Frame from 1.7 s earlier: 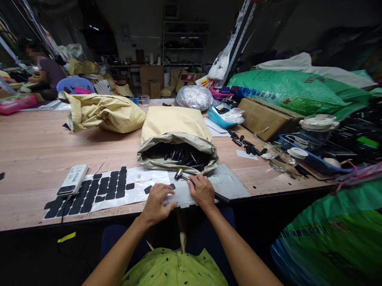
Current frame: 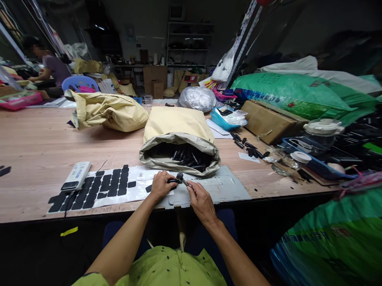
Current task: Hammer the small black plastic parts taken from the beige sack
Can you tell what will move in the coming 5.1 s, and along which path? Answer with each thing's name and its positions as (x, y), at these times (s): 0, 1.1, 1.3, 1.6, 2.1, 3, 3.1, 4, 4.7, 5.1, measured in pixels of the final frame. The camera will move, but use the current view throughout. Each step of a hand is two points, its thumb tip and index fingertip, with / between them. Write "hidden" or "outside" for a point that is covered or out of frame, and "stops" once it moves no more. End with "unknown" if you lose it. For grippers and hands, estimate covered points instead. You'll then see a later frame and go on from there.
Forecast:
black plastic part: (173, 181) (175, 182) (175, 182) (176, 207) hidden hidden hidden hidden hidden hidden
black plastic part: hidden hidden hidden hidden hidden (169, 169) (169, 174) (172, 181) (169, 180) (173, 182)
left hand: (176, 183)/(176, 179) (176, 184)/(176, 180) (175, 184)/(176, 180) (178, 212)/(178, 205) (174, 167)/(175, 164) (174, 170)/(173, 169) (172, 176)/(171, 175) (175, 183)/(174, 179) stops
right hand: (190, 186)/(186, 181) (194, 180)/(191, 175) (193, 180)/(190, 176) (193, 180)/(191, 176) (193, 180)/(191, 175) (193, 180)/(191, 177) (193, 180)/(191, 177) (193, 186)/(188, 182) (185, 188)/(182, 183) (191, 181)/(188, 177)

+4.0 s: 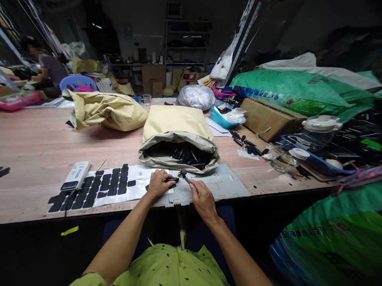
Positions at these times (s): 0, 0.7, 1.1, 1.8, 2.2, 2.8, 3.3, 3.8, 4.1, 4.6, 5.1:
small hammer: (189, 182) (181, 184) (189, 179) (189, 177) (188, 177) (188, 176) (190, 176) (196, 174) (186, 181) (182, 180) (188, 177)
black plastic part: (171, 180) (169, 179) (173, 180) (173, 191) hidden hidden hidden hidden hidden hidden hidden
black plastic part: hidden hidden hidden hidden hidden hidden (167, 177) (174, 178) stops
left hand: (174, 181)/(174, 178) (174, 181)/(173, 177) (174, 183)/(173, 177) (175, 195)/(174, 190) (175, 212)/(176, 201) (156, 154)/(155, 153) (169, 179)/(168, 175) (175, 180)/(174, 176) stops
right hand: (192, 183)/(188, 180) (185, 186)/(181, 181) (190, 179)/(187, 175) (190, 177)/(189, 174) (190, 178)/(189, 175) (190, 177)/(189, 175) (193, 177)/(191, 175) (197, 175)/(194, 172) (189, 182)/(185, 174) (186, 183)/(181, 175) (191, 177)/(188, 173)

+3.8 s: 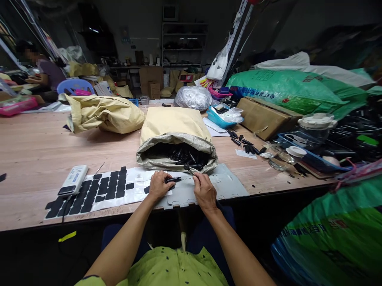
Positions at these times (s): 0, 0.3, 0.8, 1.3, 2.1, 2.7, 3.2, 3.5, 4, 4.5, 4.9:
small hammer: (194, 176) (184, 183) (180, 182) (187, 179) (187, 178) (197, 184) (187, 179) (187, 178) (194, 175) (183, 181) (178, 181)
black plastic part: hidden hidden hidden hidden hidden hidden (175, 169) (171, 176) (174, 178) (171, 178) (169, 179)
left hand: (173, 182)/(172, 178) (174, 183)/(173, 179) (174, 183)/(172, 180) (174, 184)/(173, 180) (171, 232)/(173, 225) (196, 167)/(198, 166) (180, 172)/(180, 170) (172, 180)/(173, 174) (173, 180)/(174, 176) (174, 181)/(174, 177) (174, 181)/(174, 179)
right hand: (195, 176)/(192, 173) (187, 184)/(183, 176) (184, 185)/(179, 176) (189, 178)/(186, 174) (188, 179)/(187, 176) (190, 179)/(189, 177) (188, 179)/(187, 176) (189, 179)/(188, 177) (195, 178)/(192, 175) (188, 183)/(183, 175) (182, 183)/(178, 177)

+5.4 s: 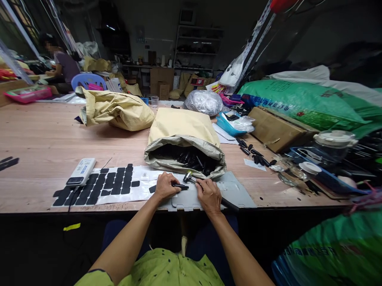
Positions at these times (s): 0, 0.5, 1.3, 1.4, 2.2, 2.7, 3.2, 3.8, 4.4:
small hammer: (196, 182) (196, 181) (196, 181) (195, 181) (198, 181) (199, 181) (199, 189) (189, 192) (196, 181)
black plastic part: (180, 187) (173, 226) hidden hidden hidden hidden hidden hidden hidden
black plastic part: hidden hidden hidden hidden (174, 184) (180, 185) (181, 186) (177, 185) (181, 189)
left hand: (180, 188)/(179, 185) (173, 231)/(176, 224) (164, 153)/(162, 153) (164, 152)/(162, 153) (175, 186)/(175, 182) (182, 187)/(180, 184) (183, 190)/(181, 185) (182, 190)/(182, 186) (183, 193)/(182, 190)
right hand: (198, 182)/(197, 180) (197, 183)/(196, 179) (198, 183)/(197, 180) (198, 183)/(196, 180) (199, 181)/(201, 184) (200, 182)/(200, 179) (202, 197)/(198, 184) (196, 199)/(191, 187) (200, 185)/(196, 179)

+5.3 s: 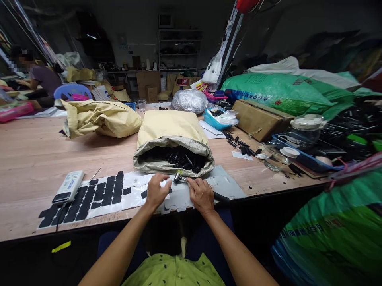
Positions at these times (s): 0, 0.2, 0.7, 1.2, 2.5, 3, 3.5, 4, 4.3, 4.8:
black plastic part: hidden hidden (168, 160) (170, 185) (172, 184) (173, 194) hidden hidden hidden hidden
left hand: (171, 181)/(171, 180) (177, 159)/(175, 158) (170, 162)/(168, 161) (171, 187)/(171, 183) (171, 187)/(172, 184) (172, 198)/(171, 193) (167, 239)/(169, 230) (189, 162)/(193, 160) (189, 164)/(193, 162) (169, 186)/(170, 182)

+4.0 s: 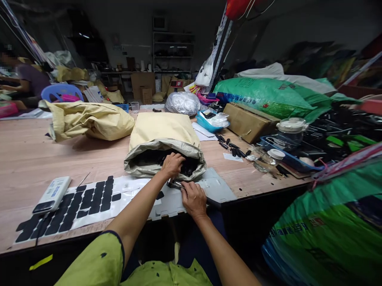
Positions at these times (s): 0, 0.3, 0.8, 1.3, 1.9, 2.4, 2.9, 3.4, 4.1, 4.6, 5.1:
black plastic part: hidden hidden (158, 188) (162, 188) (163, 188) (163, 189) (165, 206) hidden hidden hidden hidden
black plastic part: hidden hidden hidden hidden hidden hidden hidden hidden (171, 160) (165, 189) (164, 188)
left hand: (181, 165)/(185, 162) (182, 167)/(185, 165) (160, 190)/(162, 186) (163, 190)/(164, 186) (163, 190)/(164, 187) (163, 192)/(164, 189) (166, 211)/(166, 206) (170, 199)/(170, 196) (170, 165)/(168, 163) (165, 190)/(164, 187) (166, 191)/(166, 188)
right hand: (183, 188)/(182, 183) (183, 188)/(182, 183) (184, 187)/(182, 182) (184, 194)/(181, 185) (178, 196)/(174, 186) (182, 188)/(179, 182) (182, 187)/(180, 181) (182, 187)/(179, 181) (182, 187)/(179, 182) (186, 188)/(183, 180) (181, 197)/(176, 187)

